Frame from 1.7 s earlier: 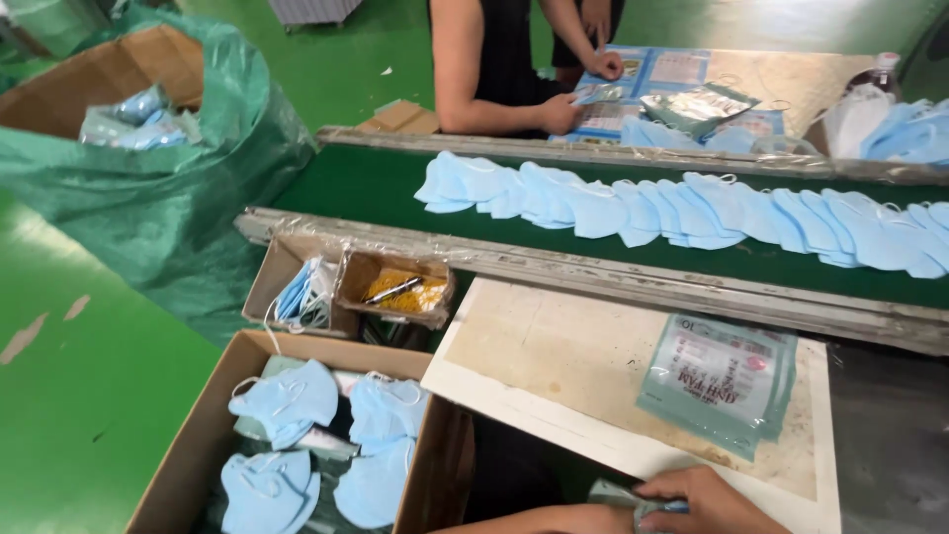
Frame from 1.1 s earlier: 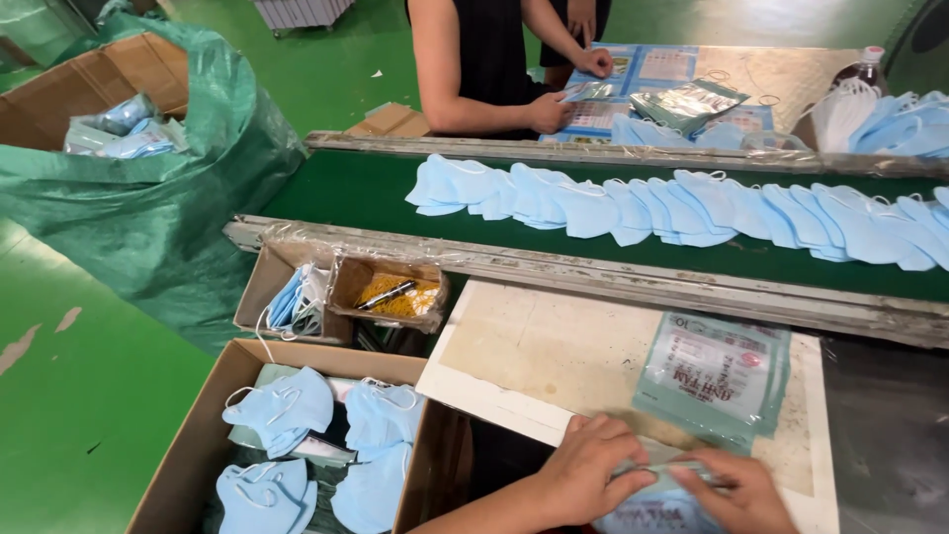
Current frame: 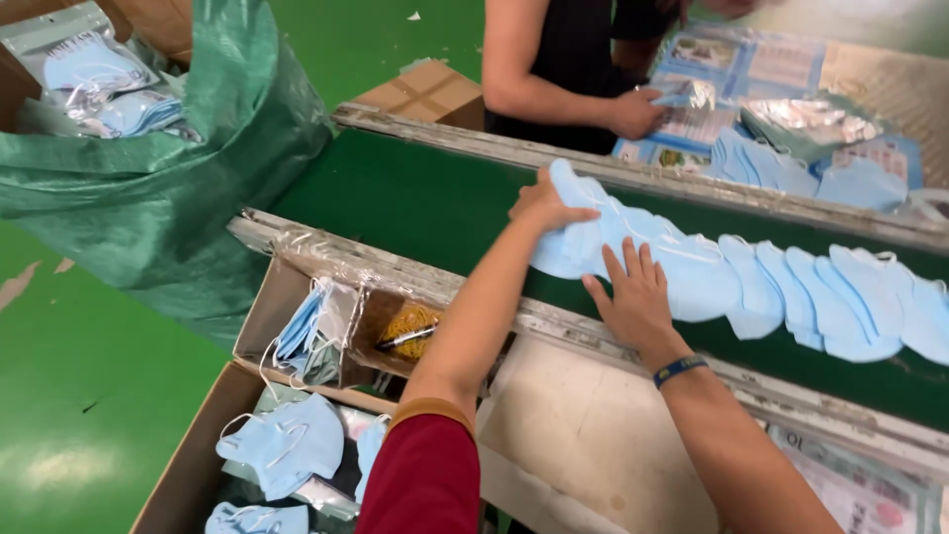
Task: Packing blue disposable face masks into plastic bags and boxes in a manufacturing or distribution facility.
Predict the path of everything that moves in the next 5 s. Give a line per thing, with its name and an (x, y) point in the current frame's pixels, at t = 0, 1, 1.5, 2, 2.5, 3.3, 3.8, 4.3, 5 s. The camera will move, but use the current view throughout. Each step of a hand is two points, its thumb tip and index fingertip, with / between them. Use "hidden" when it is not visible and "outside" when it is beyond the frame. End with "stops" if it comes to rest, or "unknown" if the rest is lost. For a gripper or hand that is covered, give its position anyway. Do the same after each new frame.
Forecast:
stack of blue face masks: (593, 230) outside outside outside outside outside outside outside outside
printed plastic mask pouch: (853, 487) (853, 487) (853, 487) (853, 487) (853, 487) (815, 529) outside outside outside
left hand: (591, 215)/(543, 177) outside/(686, 465) outside/(621, 471) outside/(632, 488) outside/(659, 503) outside outside outside outside
right hand: (587, 283)/(607, 249) outside/(685, 494) outside/(654, 496) outside/(659, 499) outside outside outside outside outside

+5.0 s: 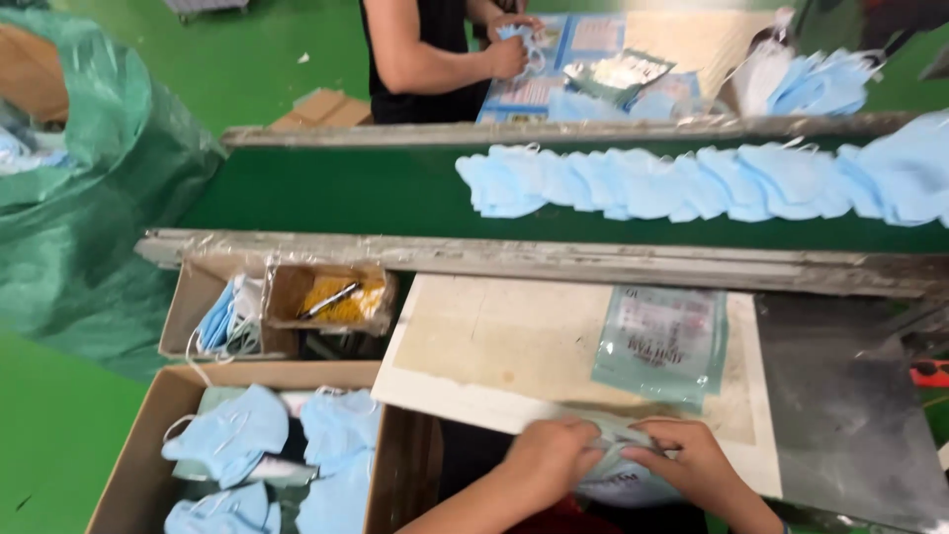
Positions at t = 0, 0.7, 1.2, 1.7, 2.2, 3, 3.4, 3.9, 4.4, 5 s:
stack of blue face masks: (620, 472) (556, 443) outside outside outside hidden hidden hidden hidden hidden
printed plastic mask pouch: (620, 463) (559, 433) outside outside outside hidden hidden hidden hidden hidden
stack of blue face masks: (512, 181) (512, 181) (512, 181) (433, 179) (445, 266) (531, 352) (524, 410) (493, 426) (502, 411) (512, 383)
single blue face mask: hidden hidden hidden hidden hidden hidden hidden hidden (482, 381) (499, 348)
left hand: (600, 468)/(595, 451) (522, 395)/(527, 383) (439, 202)/(421, 215) (436, 176)/(405, 163) (448, 275)/(444, 250) (508, 370)/(512, 325) (543, 353)/(545, 346) (446, 282)/(450, 283) (405, 257)/(413, 258) (465, 315)/(469, 308)
right hand: (623, 465)/(628, 441) (619, 396)/(619, 373) (547, 205)/(563, 194) (474, 202)/(481, 201) (497, 286)/(511, 248) (542, 382)/(549, 372) (527, 418)/(529, 392) (515, 442)/(499, 414) (525, 428)/(513, 408) (529, 409)/(527, 398)

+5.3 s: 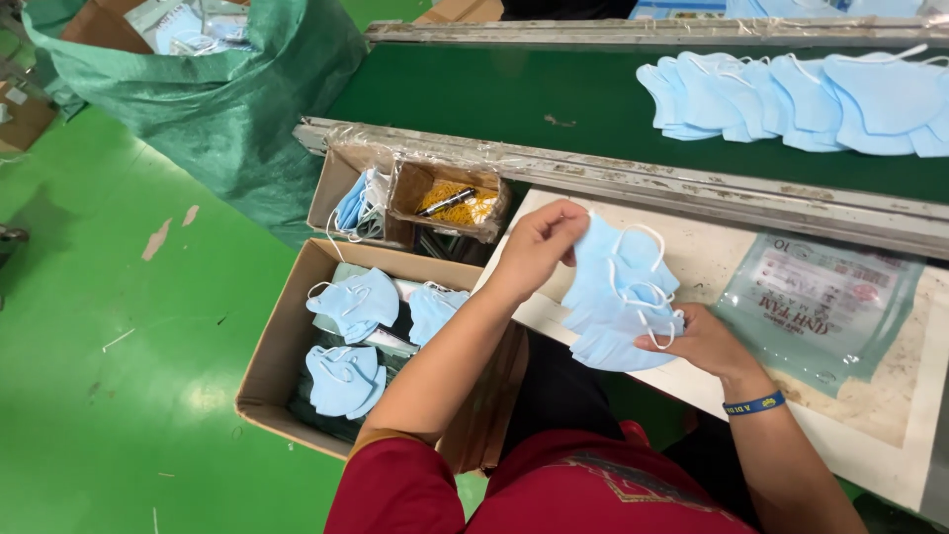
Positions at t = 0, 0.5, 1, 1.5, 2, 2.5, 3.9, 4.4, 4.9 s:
stack of blue face masks: (623, 309) (660, 308) (644, 311) (615, 290) (459, 212) (440, 203) stops
single blue face mask: (608, 260) (423, 173) (328, 208) stops
stack of blue face masks: (694, 95) (694, 95) (694, 95) (694, 95) (694, 95) (593, 75) (637, 304) (640, 322) (637, 331)
left hand: (588, 230)/(592, 233) (362, 163)/(370, 168) (628, 351)/(622, 268) (593, 312)/(594, 273) (459, 240)/(445, 213) (587, 71)/(539, 68) (627, 338)/(623, 272) (628, 341)/(628, 293) (633, 336)/(637, 288)
right hand: (643, 345)/(643, 335) (683, 335)/(676, 317) (664, 342)/(671, 302) (607, 327)/(614, 287) (613, 289)/(610, 281) (625, 127)/(647, 90) (642, 346)/(652, 310) (648, 346)/(660, 317) (653, 336)/(657, 300)

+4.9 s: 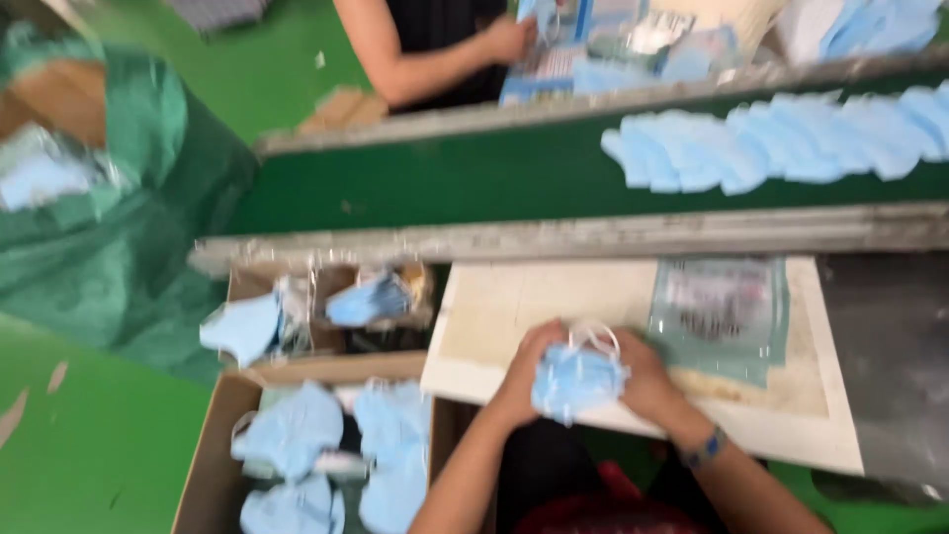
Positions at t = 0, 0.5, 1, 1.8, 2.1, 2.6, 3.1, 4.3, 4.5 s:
stack of blue face masks: (577, 380) (574, 371) (621, 372) (669, 432) (668, 431) (623, 373) (652, 372) (545, 335) (130, 100)
printed plastic mask pouch: (716, 314) (716, 314) (716, 314) (703, 308) (707, 310) (722, 351) (651, 375) (550, 336) (142, 113)
left hand: (575, 385)/(565, 339) (570, 375)/(565, 341) (586, 419)/(579, 364) (671, 439)/(683, 392) (678, 443)/(687, 396) (624, 361)/(620, 345) (635, 365)/(649, 355) (471, 313)/(480, 310) (258, 217)/(277, 220)
right hand: (593, 380)/(586, 345) (583, 395)/(596, 349) (603, 418)/(595, 396) (702, 360)/(704, 356) (690, 343)/(682, 321) (679, 338)/(671, 324) (644, 368)/(648, 322) (676, 314)/(671, 314) (632, 263)/(627, 250)

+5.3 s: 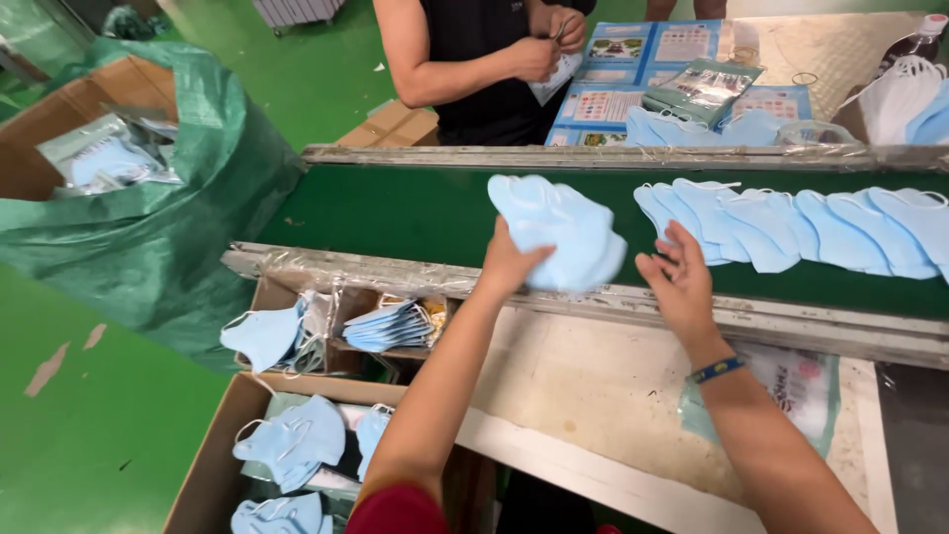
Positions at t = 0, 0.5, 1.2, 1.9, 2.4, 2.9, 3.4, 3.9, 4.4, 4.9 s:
stack of blue face masks: (560, 233) (582, 454) (579, 468) (573, 453) (571, 451) (579, 470) (594, 447) (624, 459) outside outside
printed plastic mask pouch: (771, 398) (771, 398) (771, 398) (771, 398) (771, 398) (771, 398) (771, 398) (771, 398) (775, 444) (758, 441)
left hand: (556, 252)/(526, 217) (576, 468)/(569, 389) (579, 468)/(577, 431) (578, 471)/(563, 397) (578, 463)/(575, 438) (585, 478)/(576, 404) (591, 460)/(583, 401) (597, 503)/(601, 424) (644, 515)/(668, 455) outside/(715, 478)
right hand: (635, 266)/(661, 228) (606, 481)/(601, 399) (642, 458)/(647, 403) (587, 487)/(589, 404) (624, 451)/(631, 438) (593, 470)/(600, 405) (607, 467)/(607, 431) (619, 474)/(617, 441) (734, 466)/(733, 446) (742, 423)/(731, 405)

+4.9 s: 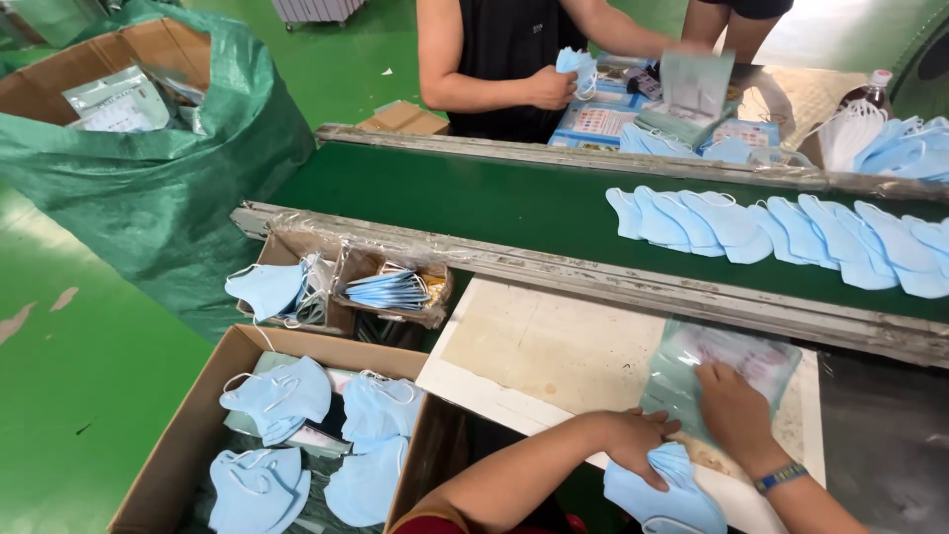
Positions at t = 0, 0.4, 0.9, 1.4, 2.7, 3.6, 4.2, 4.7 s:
stack of blue face masks: (663, 490) (641, 476) (650, 437) (616, 377) hidden (673, 479) (665, 489) (197, 17)
printed plastic mask pouch: (719, 378) (702, 382) (701, 378) (714, 370) (616, 424) (673, 458) (661, 467) (226, 10)
left hand: (660, 493)/(676, 448) (635, 476)/(636, 443) (626, 439)/(639, 415) (615, 373)/(617, 360) (633, 446)/(644, 416) (634, 447)/(625, 428) (626, 440)/(621, 431) (392, 208)/(386, 191)
right hand: (705, 394)/(697, 378) (661, 423)/(648, 392) (671, 370)/(661, 361) (643, 375)/(642, 354) unknown

